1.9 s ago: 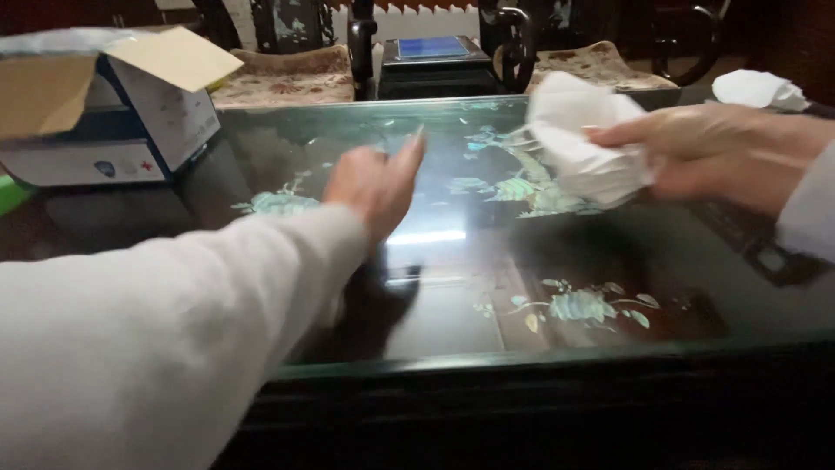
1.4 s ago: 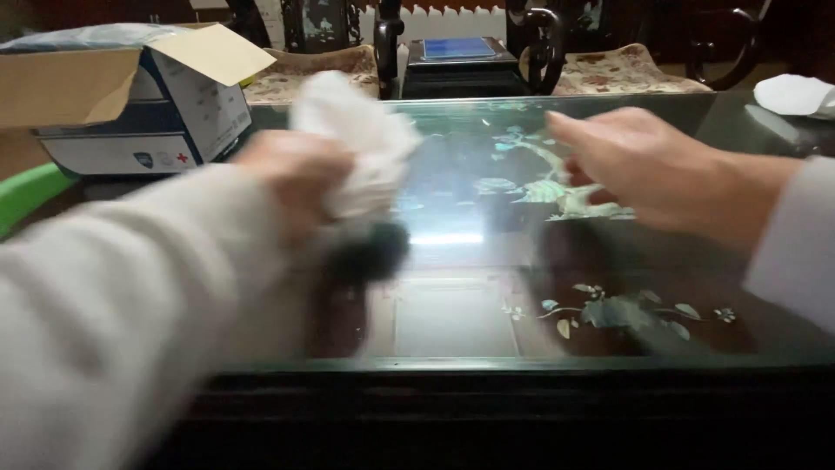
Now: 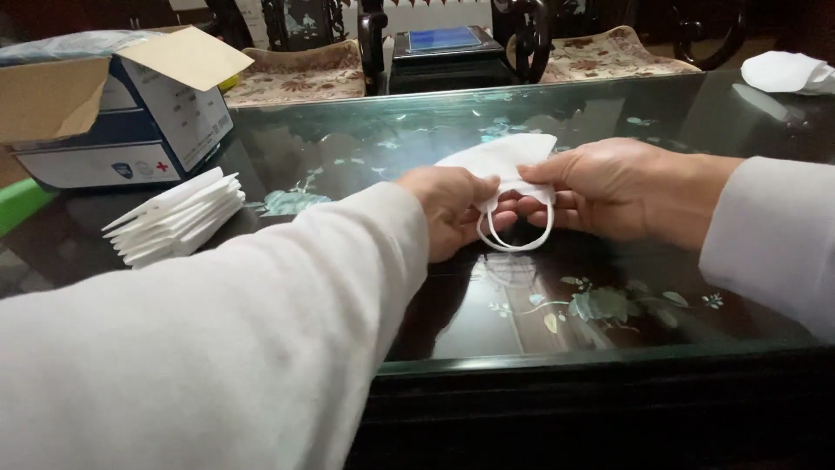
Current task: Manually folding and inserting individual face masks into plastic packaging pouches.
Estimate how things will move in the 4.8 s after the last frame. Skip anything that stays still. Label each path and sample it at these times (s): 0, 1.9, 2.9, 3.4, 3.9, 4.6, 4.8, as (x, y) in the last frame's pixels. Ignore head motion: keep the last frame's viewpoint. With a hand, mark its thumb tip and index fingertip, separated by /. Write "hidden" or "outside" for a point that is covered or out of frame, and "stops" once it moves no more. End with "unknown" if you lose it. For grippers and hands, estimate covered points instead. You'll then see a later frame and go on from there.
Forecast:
blue and white plastic pouch: hidden hidden (550, 168) (565, 182) (569, 213) stops
white face mask: (506, 163) (509, 192) (526, 187) (510, 208) hidden hidden hidden
left hand: (492, 177)/(498, 183) (475, 177)/(464, 190) (503, 189)/(505, 187) (508, 221)/(491, 203) (531, 210)/(522, 216) (553, 182)/(521, 179) (543, 192)/(514, 184)

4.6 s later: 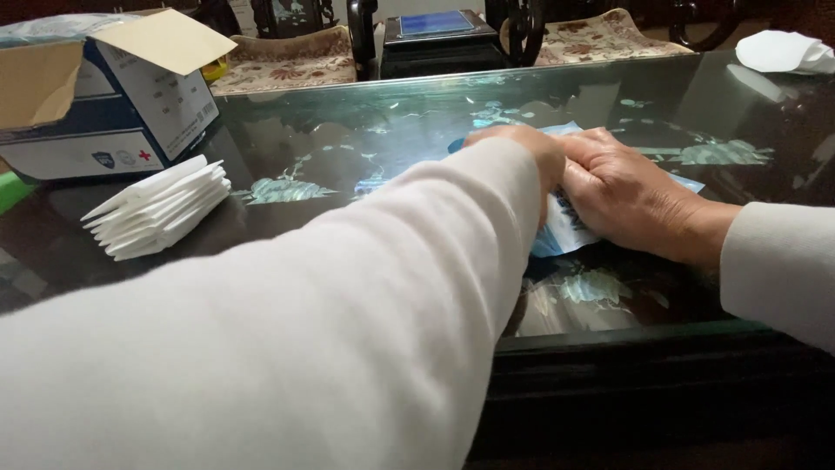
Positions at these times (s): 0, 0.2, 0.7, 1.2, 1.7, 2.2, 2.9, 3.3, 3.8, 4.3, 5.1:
blue and white plastic pouch: (571, 193) (569, 196) (566, 191) (677, 165) (683, 163) (706, 127) (706, 127) (706, 127) (706, 127) (706, 127) (621, 159)
white face mask: hidden hidden hidden hidden (145, 184) (415, 101) (489, 156) (477, 140) (485, 155) (483, 177) (563, 181)
left hand: (548, 165)/(517, 162) (539, 175)/(509, 167) (304, 128)/(283, 138) (180, 183)/(132, 207) (168, 183)/(89, 167) (364, 87)/(367, 92) (467, 160)/(470, 172) (471, 178)/(485, 174) (400, 112)/(468, 158) (475, 171)/(470, 157) (539, 184)/(547, 170)
right hand: (558, 161)/(526, 175) (541, 161)/(524, 152) (529, 187)/(528, 169) (665, 158)/(664, 151) (676, 153)/(681, 147) (586, 42)/(551, 86) (492, 159)/(493, 167) (505, 160)/(488, 176) (496, 164)/(490, 160) (579, 126)/(595, 116) (611, 147)/(604, 168)

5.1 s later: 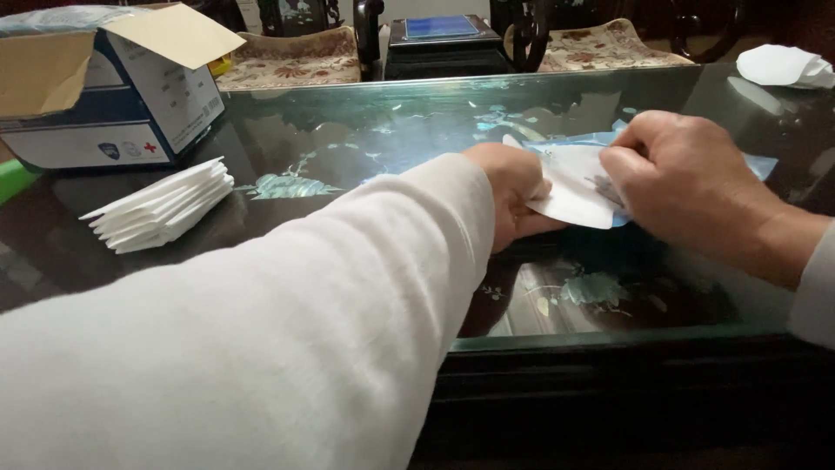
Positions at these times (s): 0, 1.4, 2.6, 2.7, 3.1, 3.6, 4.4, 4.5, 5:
stack of white face masks: (160, 205) (160, 205) (171, 204) (146, 213) (137, 216) stops
blue and white plastic pouch: (626, 167) (590, 201) (696, 163) stops
white face mask: hidden hidden hidden hidden (137, 196) (406, 78) (504, 141) (499, 142) (498, 144)
left hand: (544, 189)/(552, 175) (521, 185)/(514, 180) (175, 198)/(141, 187) (160, 202)/(117, 201) (157, 208)/(85, 179) (357, 75)/(353, 94) (489, 159)/(493, 168) (488, 179)/(500, 178) (492, 178)/(506, 178)
right hand: (617, 155)/(609, 176) (562, 176)/(546, 168) (691, 158)/(698, 156) (689, 159)/(702, 151) (689, 160)/(705, 153) (688, 159)/(704, 153) (513, 161)/(513, 168) (512, 153)/(512, 166) (508, 149)/(500, 169)

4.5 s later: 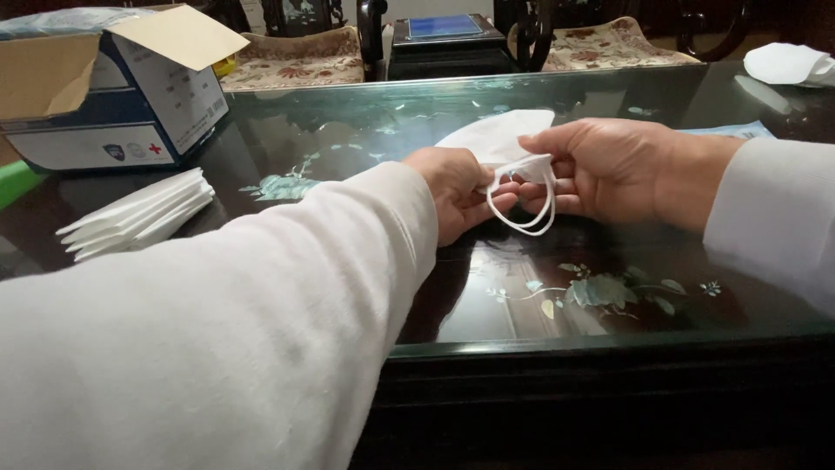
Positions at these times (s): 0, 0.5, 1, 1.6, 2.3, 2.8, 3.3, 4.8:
blue and white plastic pouch: (720, 132) (720, 132) (720, 132) (720, 132) (616, 157) (572, 195) (571, 194) (683, 170)
white face mask: (504, 140) (503, 142) (512, 159) (505, 179) (556, 160) (509, 193) hidden hidden
left hand: (492, 177)/(504, 177) (496, 177)/(511, 176) (494, 184)/(510, 167) (495, 174)/(492, 161) (527, 156)/(534, 152) (502, 163)/(512, 160) (527, 209)/(519, 189) (432, 184)/(433, 175)
right hand: (516, 151)/(517, 164) (513, 147)/(505, 167) (546, 136)/(530, 156) (610, 127)/(635, 109) (619, 145)/(620, 157) (515, 164)/(528, 184) (536, 153)/(528, 135) (682, 173)/(694, 177)

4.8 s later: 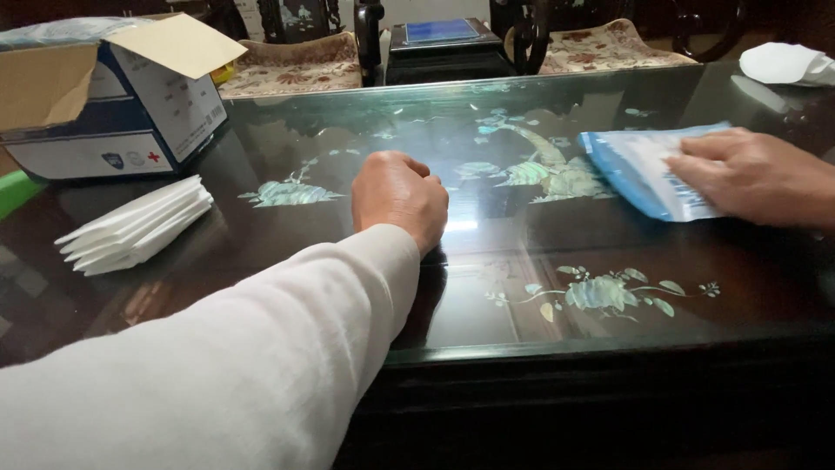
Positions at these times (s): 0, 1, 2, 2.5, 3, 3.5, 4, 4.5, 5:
blue and white plastic pouch: (672, 171) (710, 162) (710, 162) (710, 162) (710, 162) (710, 162) (710, 162) (710, 162) (637, 163)
white face mask: hidden (145, 211) (459, 146) (478, 142) (483, 134) (488, 126) (484, 170) (487, 178) (547, 162)
left hand: (428, 189)/(428, 180) (161, 221)/(98, 207) (430, 175)/(440, 151) (441, 191)/(442, 157) (460, 145)/(462, 165) (473, 167)/(480, 177) (397, 104)/(460, 154) (476, 165)/(484, 172) (537, 151)/(545, 151)
right hand: (676, 174)/(688, 178) (699, 156)/(714, 152) (695, 159)/(709, 153) (701, 117)/(742, 99) (493, 168)/(493, 173) (503, 158)/(496, 166) (513, 164)/(515, 154) (644, 148)/(684, 125) (632, 151)/(634, 165)

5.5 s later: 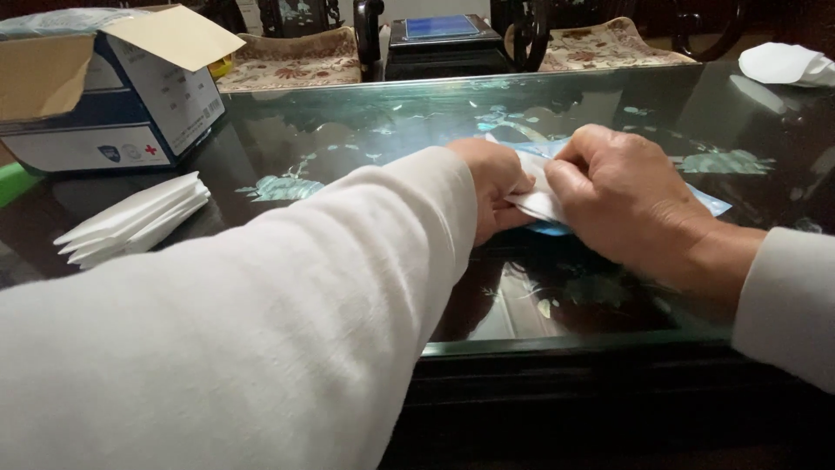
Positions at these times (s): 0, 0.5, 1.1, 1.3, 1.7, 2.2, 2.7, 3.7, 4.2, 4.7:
blue and white plastic pouch: (587, 187) (570, 198) (597, 207) (613, 204) (609, 202) (569, 194) (722, 167) (726, 183) stops
white face mask: (535, 187) (513, 207) hidden hidden hidden hidden hidden hidden hidden hidden
white face mask: hidden hidden hidden hidden hidden hidden hidden (129, 207) (455, 131) (499, 146)
left hand: (528, 183)/(530, 178) (524, 154)/(541, 171) (550, 192)/(520, 197) (522, 218)/(514, 224) (515, 231)/(511, 225) (434, 210)/(433, 189) (465, 189)/(463, 181) (130, 228)/(71, 217) (415, 128)/(405, 149) (458, 168)/(462, 166)
right hand: (558, 167)/(556, 185) (562, 136)/(562, 155) (573, 158)/(560, 178) (571, 160)/(580, 203) (571, 168)/(570, 155) (548, 190)/(552, 176) (720, 164)/(724, 151) (726, 161)/(733, 149) (721, 159)/(730, 151) (578, 97)/(561, 122)

